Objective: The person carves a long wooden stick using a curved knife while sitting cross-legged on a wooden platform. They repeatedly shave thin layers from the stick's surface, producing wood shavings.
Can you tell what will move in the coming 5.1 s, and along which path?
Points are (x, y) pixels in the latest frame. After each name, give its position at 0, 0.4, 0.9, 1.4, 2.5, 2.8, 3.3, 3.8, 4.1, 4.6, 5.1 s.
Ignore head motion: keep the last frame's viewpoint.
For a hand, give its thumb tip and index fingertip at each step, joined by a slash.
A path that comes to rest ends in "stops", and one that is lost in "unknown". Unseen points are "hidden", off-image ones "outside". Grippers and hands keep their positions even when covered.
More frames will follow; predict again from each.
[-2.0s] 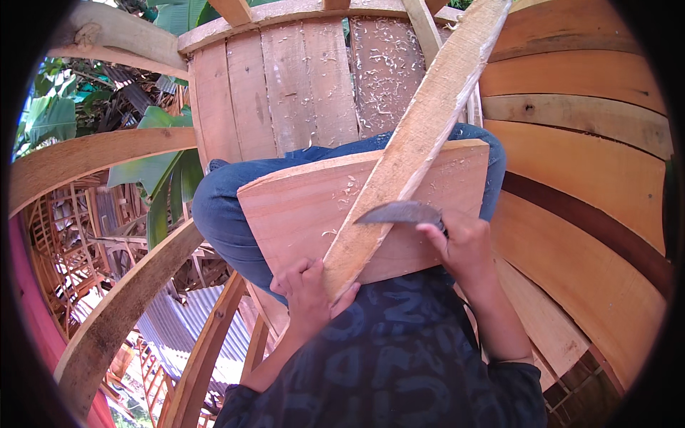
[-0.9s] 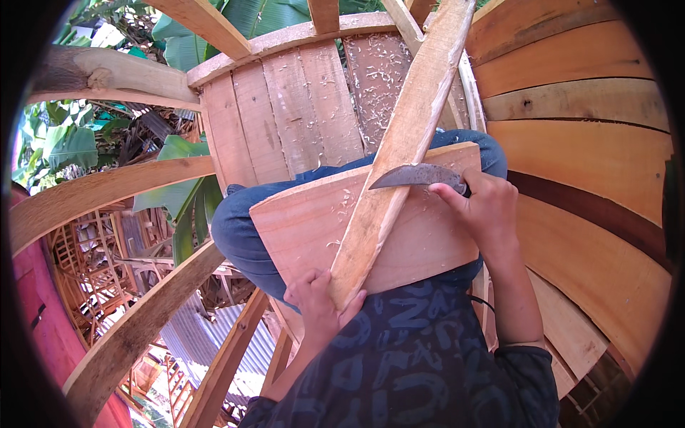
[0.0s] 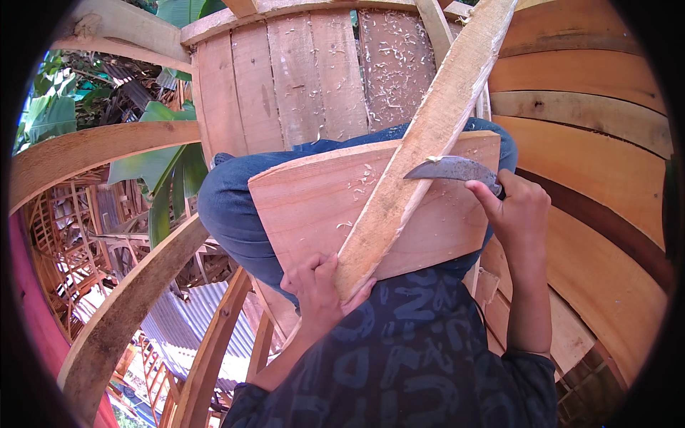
curved knife: (464, 169) (466, 172) (421, 215) (458, 175) (420, 201) (565, 123) (459, 155) (462, 148) (428, 195) (479, 165) (425, 200)
long wooden stick: (421, 155) (429, 148) (437, 155) (426, 157) (412, 153) (406, 152) (398, 143) (390, 140) (403, 140) (404, 140) (412, 132)
left hand: (370, 284)/(332, 256) (372, 282)/(335, 255) (372, 283)/(337, 257) (371, 283)/(333, 256) (360, 282)/(324, 262) (363, 283)/(323, 260) (358, 286)/(322, 260) (355, 288)/(318, 266) (356, 283)/(321, 260) (357, 286)/(324, 261) (347, 287)/(322, 255)
right hand: (463, 183)/(503, 196) (463, 192)/(498, 207) (444, 215)/(475, 227) (462, 198)/(483, 214) (431, 218)/(459, 224) (548, 145)/(540, 177) (478, 166)/(493, 183) (480, 168)/(494, 188) (458, 202)/(480, 213) (493, 180)/(502, 195) (440, 217)/(456, 223)

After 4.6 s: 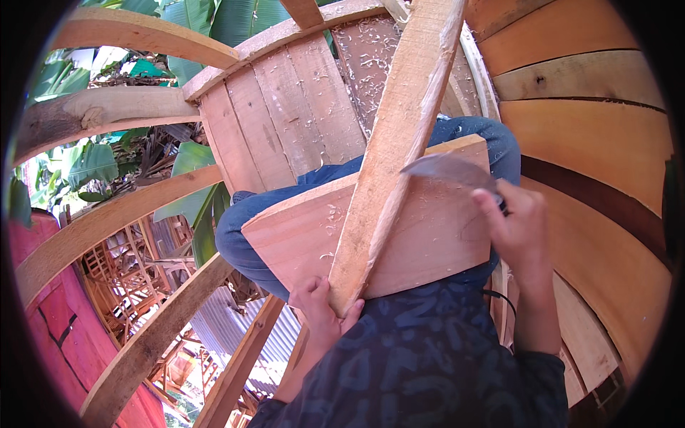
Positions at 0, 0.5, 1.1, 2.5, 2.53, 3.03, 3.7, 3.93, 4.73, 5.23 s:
curved knife: (462, 172) (402, 220) (386, 244) (402, 233) (400, 232) (519, 136) (527, 132) (401, 233) (520, 124) (394, 186)
long wooden stick: (394, 154) (395, 147) (387, 153) (415, 145) (411, 145) (411, 146) (409, 145) (402, 150) (389, 136) (376, 132)
left hand: (361, 301)/(326, 279) (345, 302)/(323, 275) (351, 299)/(327, 280) (367, 301)/(336, 273) (367, 301)/(335, 273) (367, 300)/(336, 271) (366, 295)/(335, 269) (366, 296)/(335, 269) (355, 302)/(330, 279) (352, 309)/(330, 291)
right hand: (476, 190)/(497, 201) (413, 239)/(444, 238) (393, 260)/(432, 255) (421, 239)/(462, 241) (407, 249)/(451, 248) (514, 155)/(529, 180) (515, 157)/(533, 180) (404, 249)/(448, 242) (521, 137)/(532, 169) (399, 208)/(432, 206)

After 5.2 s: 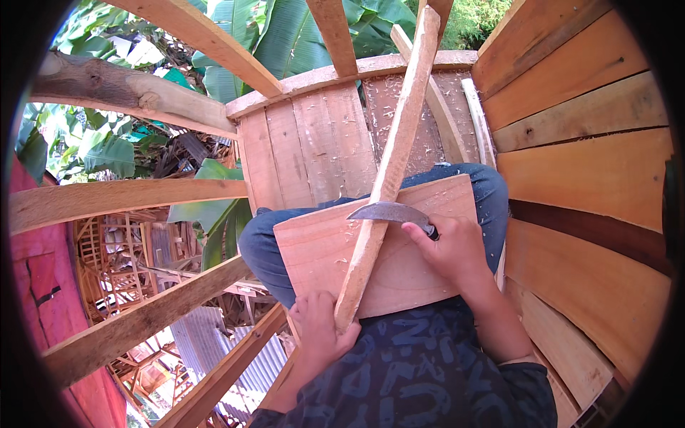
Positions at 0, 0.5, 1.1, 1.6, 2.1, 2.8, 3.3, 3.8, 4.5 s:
curved knife: (402, 213) (404, 223) (418, 221) (413, 234) (423, 210) (433, 207) (460, 192) (400, 247) (387, 265)
long wooden stick: (392, 171) (411, 171) (414, 173) (417, 176) (410, 177) (411, 177) (406, 177) (406, 178) (407, 184)
left hand: (353, 322)/(336, 303) (366, 309)/(345, 265) (368, 306)/(347, 265) (370, 303)/(331, 263) (371, 304)/(333, 264) (373, 302)/(334, 261) (370, 305)/(342, 273) (367, 312)/(340, 280) (369, 312)/(341, 286)
right hand: (405, 229)/(432, 233) (403, 236)/(432, 241) (418, 234)/(446, 240) (420, 249)/(452, 260) (432, 223)/(463, 232) (433, 232)/(459, 244) (469, 211)/(484, 229) (413, 260)/(439, 261) (402, 277)/(424, 278)

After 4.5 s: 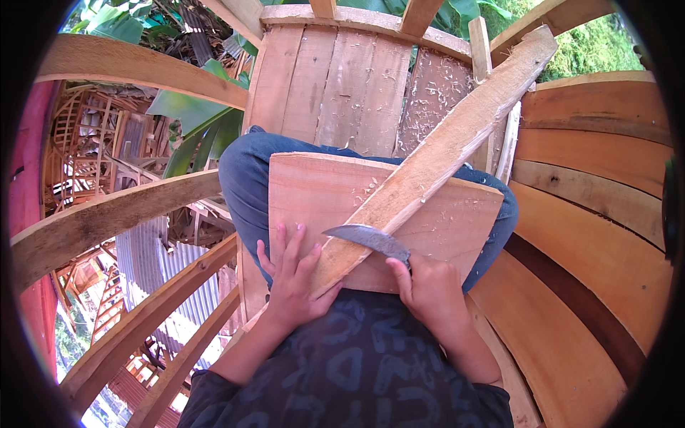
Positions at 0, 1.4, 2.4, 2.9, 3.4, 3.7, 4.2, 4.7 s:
curved knife: (379, 242) (433, 207) (514, 181) (392, 238) (405, 238) (481, 203) (411, 240) (431, 234)
long wooden stick: (431, 167) (433, 172) (432, 170) (435, 168) (436, 172) (439, 183) (438, 184) (438, 190)
right hand: (392, 261)/(411, 270) (431, 232)/(437, 246) (494, 210)/(486, 238) (400, 258)/(419, 271) (419, 259)/(437, 276) (476, 233)/(482, 258) (414, 262)/(434, 276) (433, 256)/(449, 270)

